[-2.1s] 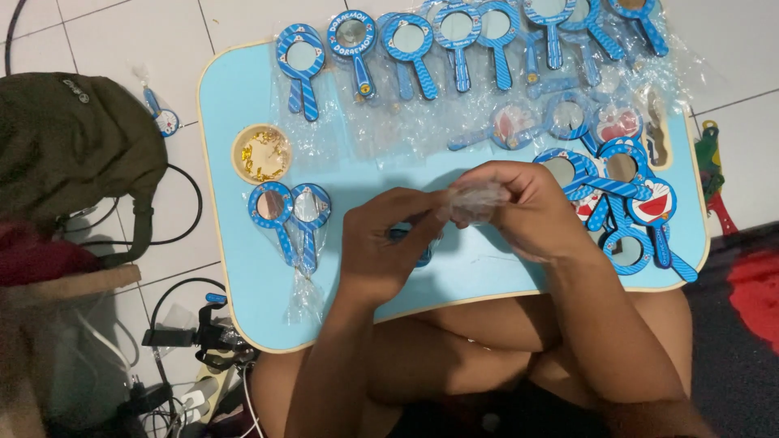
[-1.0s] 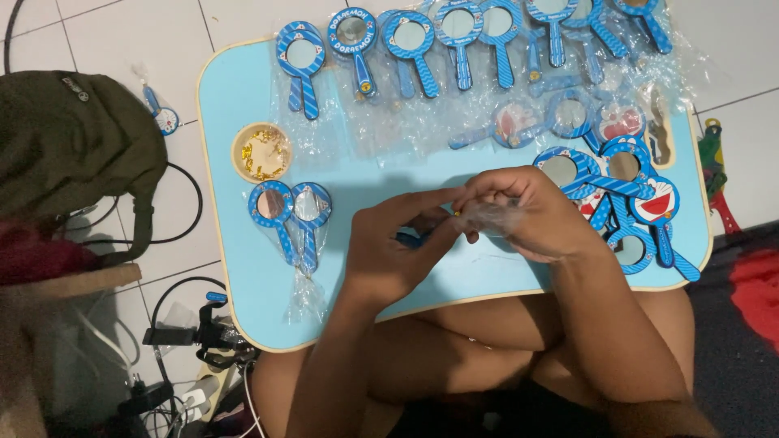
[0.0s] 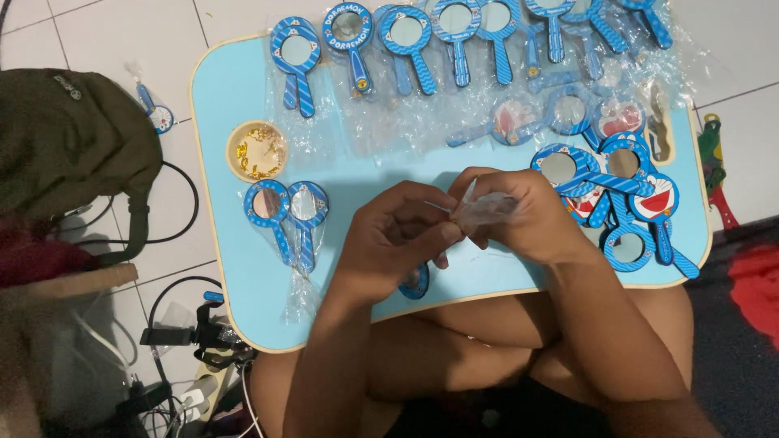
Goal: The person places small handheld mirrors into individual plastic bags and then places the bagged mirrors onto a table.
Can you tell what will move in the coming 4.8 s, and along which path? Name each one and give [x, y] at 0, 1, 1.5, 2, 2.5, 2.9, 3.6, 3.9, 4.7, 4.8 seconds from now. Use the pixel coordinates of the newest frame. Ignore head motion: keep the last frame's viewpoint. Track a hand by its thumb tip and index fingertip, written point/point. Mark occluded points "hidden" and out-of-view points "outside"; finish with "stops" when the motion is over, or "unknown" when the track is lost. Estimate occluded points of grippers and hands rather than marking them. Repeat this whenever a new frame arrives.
blue hand mirror in clear bag: [417, 274] [420, 254] [426, 279] [426, 288] [431, 243] [437, 234] [447, 219] [447, 220] [443, 262] [440, 267]
left hand: [450, 232]/[453, 204] [457, 229]/[472, 217] [456, 238]/[470, 216] [463, 256]/[477, 225] [461, 221]/[459, 185] [450, 209]/[453, 178] [438, 202]/[442, 191] [440, 205]/[446, 195] [438, 230]/[456, 233] [440, 235]/[458, 237]
right hand: [460, 228]/[472, 223] [458, 233]/[473, 235] [468, 236]/[489, 233] [467, 247]/[462, 243] [472, 215]/[468, 206] [455, 199]/[456, 186] [452, 190]/[455, 189] [460, 194]/[455, 198] [467, 237]/[467, 218] [470, 240]/[469, 220]

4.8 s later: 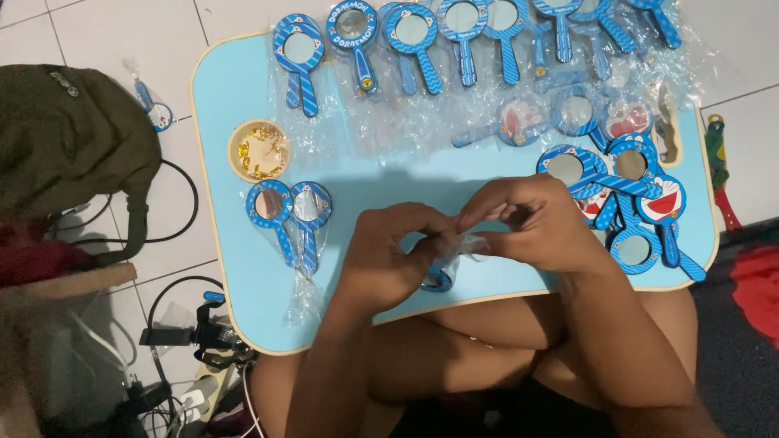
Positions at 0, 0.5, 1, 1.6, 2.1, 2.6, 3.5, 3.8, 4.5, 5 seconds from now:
blue hand mirror in clear bag: [438, 269] [431, 300] [429, 300] [447, 270] [441, 260] [449, 233] [314, 213] [325, 218] stops
left hand: [438, 236]/[456, 238] [452, 252]/[464, 264] [457, 256]/[460, 233] [450, 221]/[433, 203] [457, 217]/[461, 208] [475, 245]/[457, 190] [344, 229]/[291, 204] [418, 263]/[424, 233] [528, 342]/[527, 335] [316, 221]/[307, 187]
right hand: [468, 242]/[467, 222] [471, 250]/[474, 239] [472, 246]/[468, 213] [469, 232]/[468, 219] [458, 235]/[457, 226] [483, 208]/[479, 196] [467, 194]/[451, 176] [467, 192]/[454, 178] [458, 261]/[456, 259] outside/[738, 119]

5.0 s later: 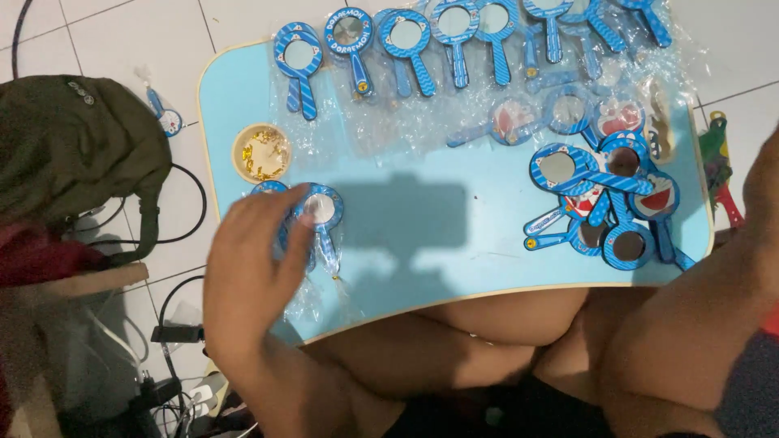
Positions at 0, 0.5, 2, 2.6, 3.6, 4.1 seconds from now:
blue striped hand mirror in clear bag: [301, 64] [301, 64] [437, 138] [437, 131] [442, 133] [511, 94]
left hand: [311, 221]/[303, 190] [343, 202]/[335, 172] [365, 282]/[368, 250] [242, 166]/[231, 151] [238, 172]/[232, 155] [413, 232]/[411, 205]
right hand: outside/[732, 118] [482, 158]/[508, 98] [451, 205]/[461, 141] [437, 191]/[449, 138] [434, 190]/[446, 139] [482, 170]/[528, 103]

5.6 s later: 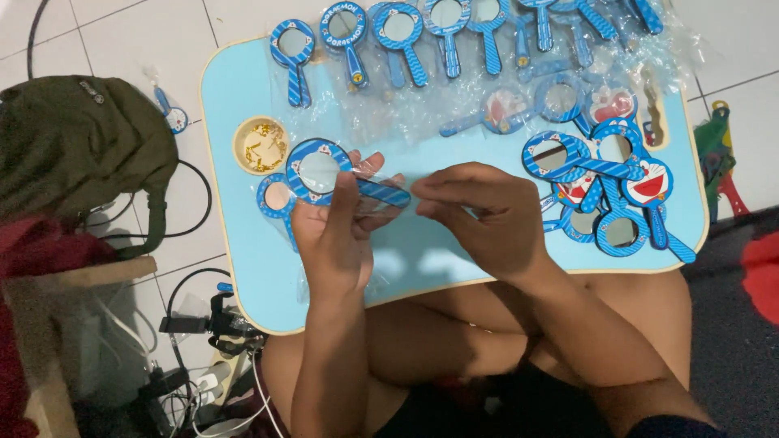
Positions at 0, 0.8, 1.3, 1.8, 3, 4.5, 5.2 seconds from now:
blue striped hand mirror in clear bag: [336, 178] [348, 187] [351, 190] [367, 193] [405, 236] [365, 250] [401, 244]
left hand: [340, 175]/[354, 160] [350, 184]/[353, 163] [354, 191]/[354, 165] [371, 193]/[354, 176] [439, 224]/[433, 212] [371, 201]/[374, 197] [424, 204]/[429, 200]
right hand: [424, 203]/[420, 185] [434, 194]/[434, 185] [438, 195]/[435, 198] [449, 180]/[451, 166] [457, 213]/[447, 203] [437, 199]/[428, 189] [447, 195]/[440, 193]

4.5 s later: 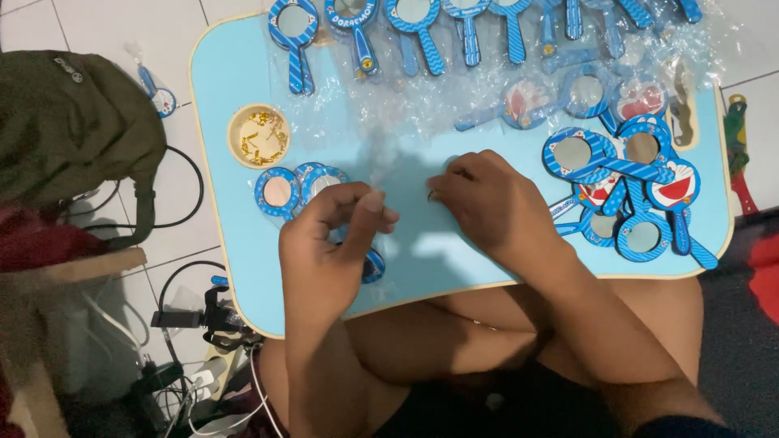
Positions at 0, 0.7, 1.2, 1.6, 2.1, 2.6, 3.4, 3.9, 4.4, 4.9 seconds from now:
blue striped hand mirror in clear bag: [368, 258] [406, 252] [399, 248] [404, 244] [422, 275] [417, 282] [406, 267] [397, 248] [388, 253] [389, 256]
gold twist tie: [431, 195] hidden hidden hidden hidden [445, 235] hidden hidden hidden hidden
left hand: [374, 205]/[377, 199] [433, 210]/[438, 205] [443, 214]/[443, 196] [441, 212]/[433, 202] [427, 219]/[430, 215] [426, 225]/[431, 221] [444, 232]/[449, 224] [440, 214]/[449, 216] [441, 223]/[447, 221] [442, 239]/[408, 216]
right hand: [444, 197]/[433, 187] [456, 196]/[449, 194] [450, 207]/[443, 210] [449, 205]/[432, 212] [451, 219]/[444, 219] [446, 237]/[444, 230] [446, 238]/[455, 228] [452, 219]/[452, 201] [451, 227]/[457, 220] [449, 230]/[458, 228]

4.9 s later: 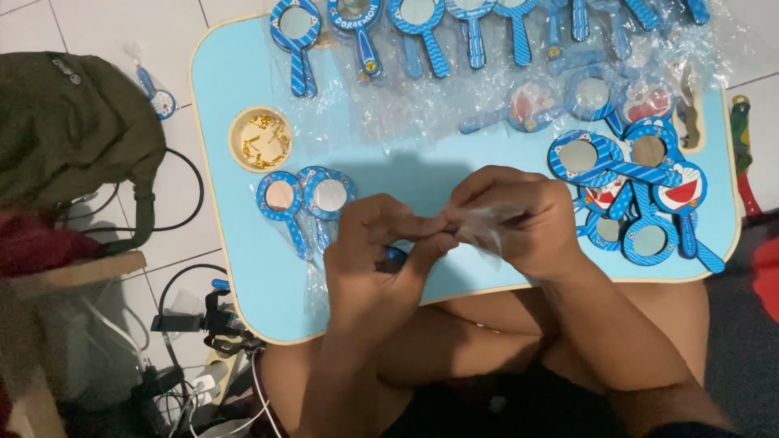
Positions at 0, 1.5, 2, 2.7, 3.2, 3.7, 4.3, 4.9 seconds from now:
blue striped hand mirror in clear bag: [396, 254] hidden [410, 275] [441, 283] [399, 226] [308, 199] [436, 218] [321, 181]
gold twist tie: hidden hidden hidden hidden hidden [205, 173] [421, 310] hidden
left hand: [450, 237]/[416, 214] [456, 242]/[458, 233] [451, 244]/[438, 236] [451, 239]/[445, 223] [317, 193]/[305, 194] [245, 191]/[166, 158] [395, 351]/[429, 255] [336, 190]/[307, 167]
right hand: [455, 228]/[465, 226] [454, 251]/[464, 222] [453, 247]/[459, 225] [447, 246]/[447, 236] [437, 250]/[415, 216] [445, 205]/[427, 164] [458, 201]/[435, 129] [424, 188]/[431, 112]

